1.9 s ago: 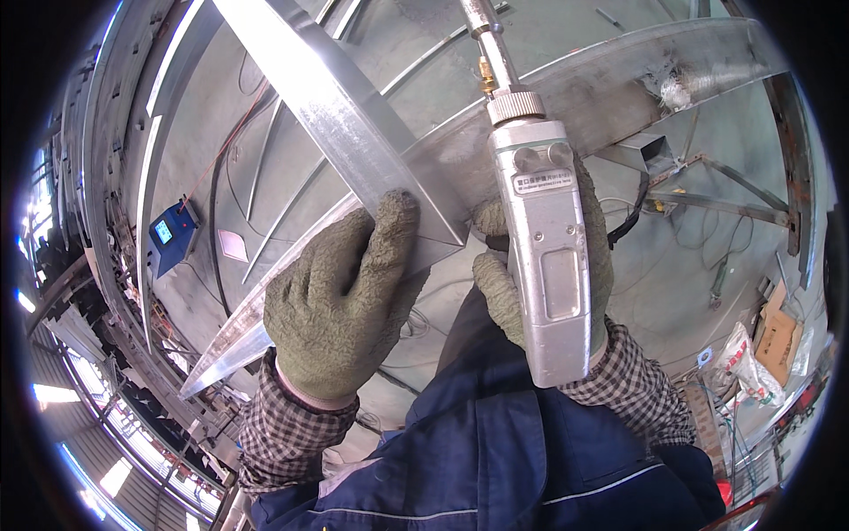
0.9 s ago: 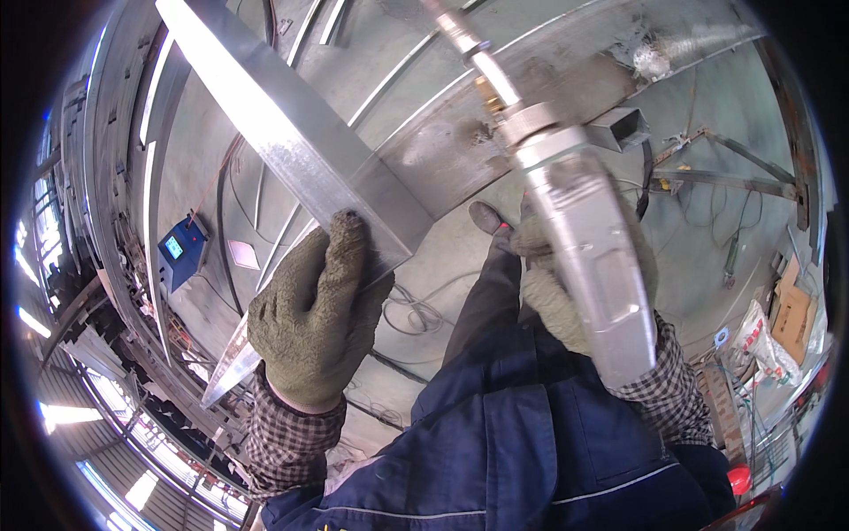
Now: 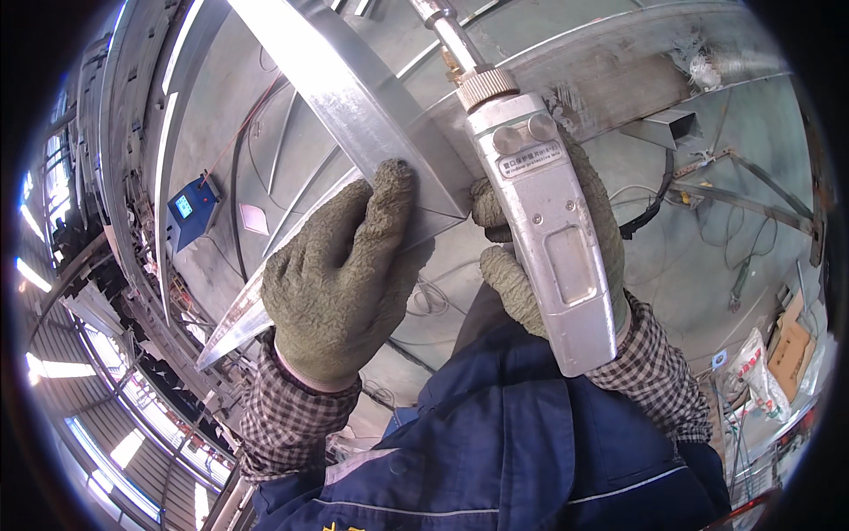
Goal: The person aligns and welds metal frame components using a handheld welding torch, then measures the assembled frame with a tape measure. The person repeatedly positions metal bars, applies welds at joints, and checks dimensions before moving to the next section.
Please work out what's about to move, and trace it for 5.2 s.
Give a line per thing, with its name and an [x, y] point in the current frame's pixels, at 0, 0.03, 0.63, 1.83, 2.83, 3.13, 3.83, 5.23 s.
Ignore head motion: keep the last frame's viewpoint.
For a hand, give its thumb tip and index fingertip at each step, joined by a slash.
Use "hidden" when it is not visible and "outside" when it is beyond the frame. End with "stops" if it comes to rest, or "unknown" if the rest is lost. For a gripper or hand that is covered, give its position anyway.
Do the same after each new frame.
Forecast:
handheld laser welding torch: [539, 196] [538, 197] [540, 200] [637, 333] [643, 335] [641, 335] stops
long mitered metal tube: [245, 329] [245, 330] [240, 336] [245, 375] [244, 369] stops
left hand: [417, 247]/[411, 170] [417, 247]/[412, 170] [418, 245]/[417, 170] [389, 241]/[398, 164] [410, 240]/[406, 166] [409, 239]/[404, 165] [410, 244]/[407, 162] [399, 242]/[398, 163]
right hand: [494, 248]/[508, 165] [494, 247]/[507, 165] [497, 237]/[502, 171] [664, 335]/[624, 299] [681, 323]/[636, 282] [677, 323]/[633, 279] [672, 325]/[631, 278] [669, 340]/[634, 288]

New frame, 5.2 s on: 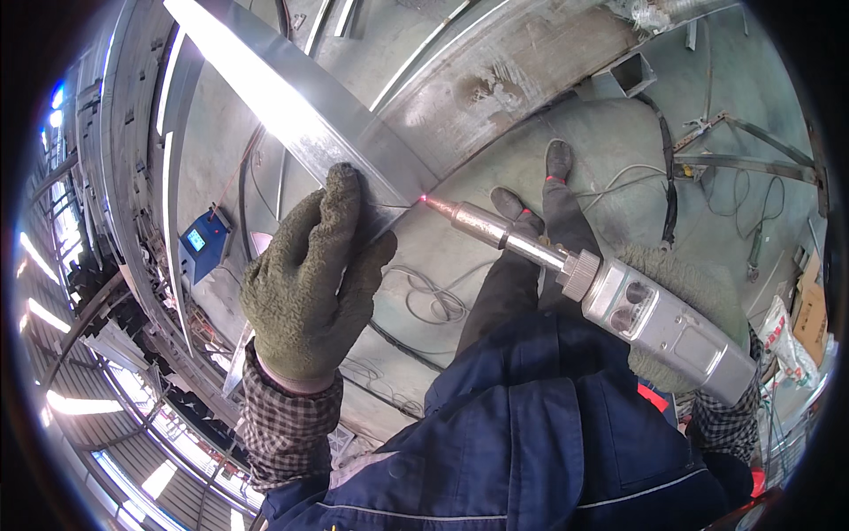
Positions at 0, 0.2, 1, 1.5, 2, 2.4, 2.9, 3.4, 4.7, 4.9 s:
handheld laser welding torch: [634, 308] [633, 308] [637, 308] hidden hidden hidden hidden [706, 272] hidden hidden
short mitered metal tube: [287, 106] [286, 104] [297, 109] [297, 108] [295, 106] [291, 104] [276, 101] [249, 62] [257, 52] [272, 52]
long mitered metal tube: [237, 366] [237, 366] [239, 362] [239, 361] [239, 363] [237, 370] [239, 369] [257, 343] stops
left hand: [377, 243]/[355, 167] [379, 246]/[356, 168] [386, 243]/[366, 169] [382, 231]/[373, 186] [384, 254]/[374, 195] [377, 240]/[356, 167] [371, 245]/[340, 179] [361, 236]/[329, 189] [278, 37]/[246, 77] [255, 12]/[232, 52]

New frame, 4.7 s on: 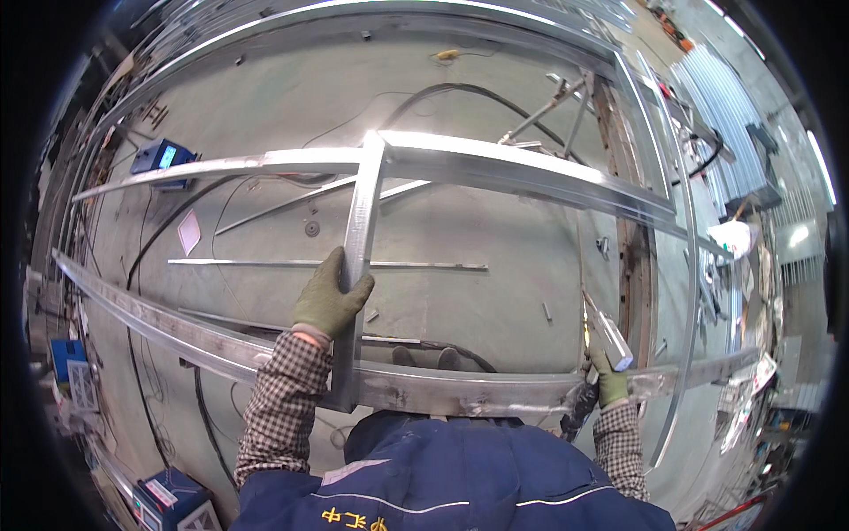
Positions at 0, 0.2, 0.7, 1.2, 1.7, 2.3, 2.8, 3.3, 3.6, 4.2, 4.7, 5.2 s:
handheld laser welding torch: [609, 339] [608, 339] [592, 339] stops
short mitered metal tube: [354, 259] [357, 264] [368, 272] [376, 239] [375, 233] stops
medium mitered metal tube: [537, 169] [537, 169] [537, 169] [526, 179] [520, 180] [527, 177] [523, 182] stops
left hand: [369, 280]/[335, 250] [377, 243]/[346, 220] [391, 185]/[361, 166] [400, 165]/[377, 139] [404, 164]/[381, 140] [408, 161]/[383, 139] [389, 147]/[380, 141] [378, 140]/[381, 138] [379, 143]/[382, 140] [389, 145]/[382, 146] [406, 164]/[383, 141] [403, 161]/[380, 134]
right hand: [591, 351]/[590, 353] [596, 364]/[602, 352] [653, 291]/[655, 266] [484, 178]/[483, 147] [480, 178]/[484, 152] [484, 178]/[488, 150] [483, 180]/[485, 151] [481, 181]/[485, 152] [479, 179]/[485, 152] [474, 178]/[480, 151] [466, 179]/[473, 153] [465, 177]/[473, 153]

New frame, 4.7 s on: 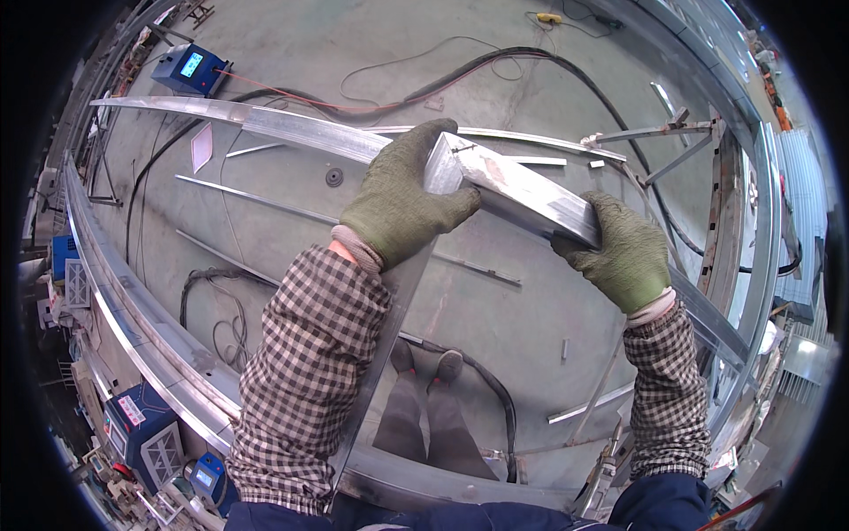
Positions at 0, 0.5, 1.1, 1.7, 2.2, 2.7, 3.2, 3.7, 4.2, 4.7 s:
handheld laser welding torch: [602, 475] [602, 475] [602, 475] [602, 475] [602, 475] [596, 481] outside [664, 164] [633, 169] [632, 168]
short mitered metal tube: [399, 292] [400, 299] [376, 360] [357, 384] [350, 356] [358, 354] [380, 376] [459, 150] [450, 156] [453, 155]
medium mitered metal tube: [610, 243] [609, 242] [616, 249] [622, 238] [625, 230] stops
left hand: [477, 198]/[448, 132] [474, 191]/[446, 121] [495, 223]/[496, 174] [476, 226]/[490, 170] [467, 203]/[488, 150] [474, 210]/[489, 155] [495, 221]/[506, 164] [504, 231]/[517, 175] [502, 232]/[517, 181] [507, 242]/[515, 179]
right hand: [559, 244]/[583, 203] [559, 239]/[584, 204] [555, 233]/[580, 205] [554, 229]/[571, 182] [593, 512]/[610, 484] [572, 481]/[611, 463] outside [621, 205]/[617, 196] [613, 226]/[611, 222] [606, 218]/[609, 216]

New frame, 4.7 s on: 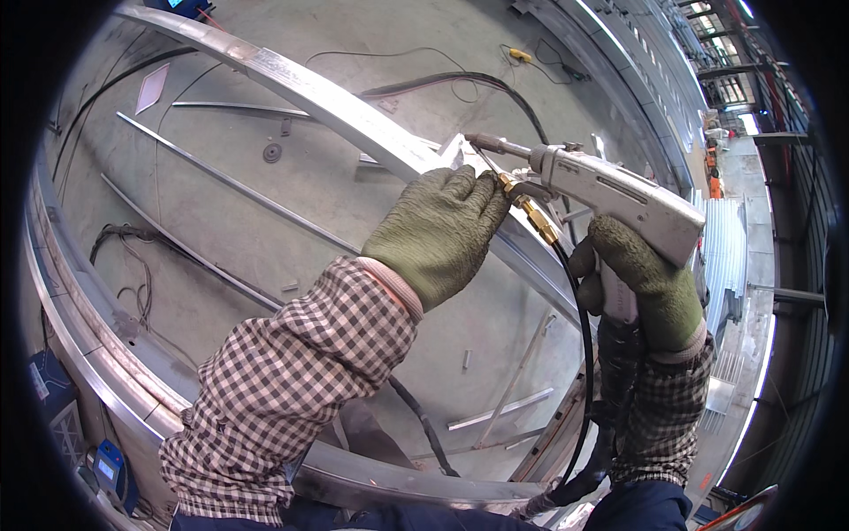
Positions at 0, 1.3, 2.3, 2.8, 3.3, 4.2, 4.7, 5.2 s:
handheld laser welding torch: [617, 199] [612, 196] [612, 200] [624, 217] [620, 215] [620, 213] [628, 210] [612, 206]
left hand: [478, 239]/[497, 188] [480, 218]/[495, 188] [477, 224]/[497, 187] [473, 229]/[494, 194] [476, 228]/[488, 198] [473, 228]/[488, 194] stops
right hand: [596, 227]/[587, 229] [593, 226]/[584, 215] [598, 225]/[588, 232] [614, 239]/[593, 224] [607, 235]/[588, 227] [615, 234]/[594, 223] [625, 233]/[601, 223] [618, 224]/[584, 221]

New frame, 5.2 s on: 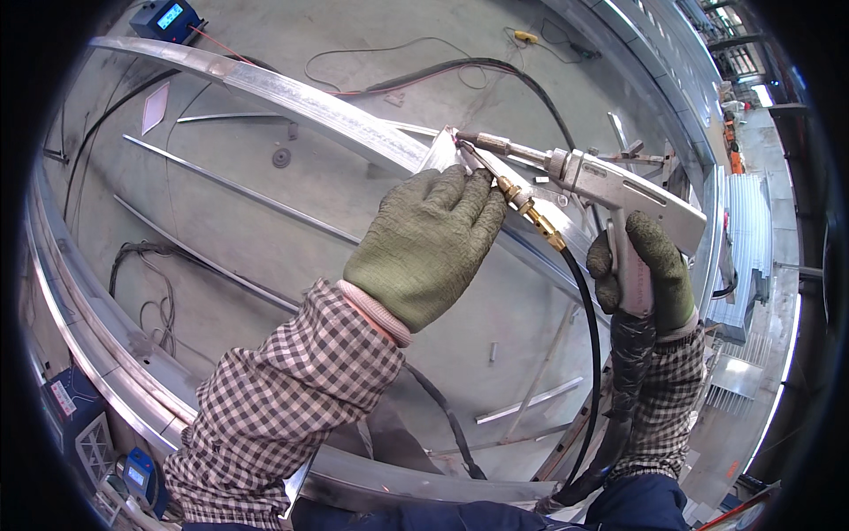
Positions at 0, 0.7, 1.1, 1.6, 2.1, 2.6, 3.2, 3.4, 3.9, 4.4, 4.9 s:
handheld laser welding torch: [626, 196] [631, 198] [635, 198] [650, 202] [671, 363] [548, 415] [520, 408] [519, 406] [547, 406] [537, 393] [506, 381]
short mitered metal tube: [440, 151] [298, 481] [297, 482] [298, 480] [318, 434] [335, 347] [322, 353] stops
left hand: [476, 235]/[489, 191] [472, 234]/[488, 193] [473, 226]/[490, 183] [470, 232]/[486, 189] [459, 218]/[469, 189] [351, 253]/[350, 208] [197, 379]/[188, 351] [224, 440]/[206, 390] [226, 436]/[223, 396] [228, 429]/[221, 389] [182, 396]/[160, 346]
right hand: [636, 217]/[599, 212] [632, 222]/[602, 222] [628, 227]/[601, 227] [658, 233]/[622, 220] [657, 387]/[638, 375] [532, 421]/[532, 407] [505, 445]/[531, 419] [504, 471]/[530, 448] [517, 471]/[548, 455] [532, 435]/[551, 417] [528, 422]/[540, 405]

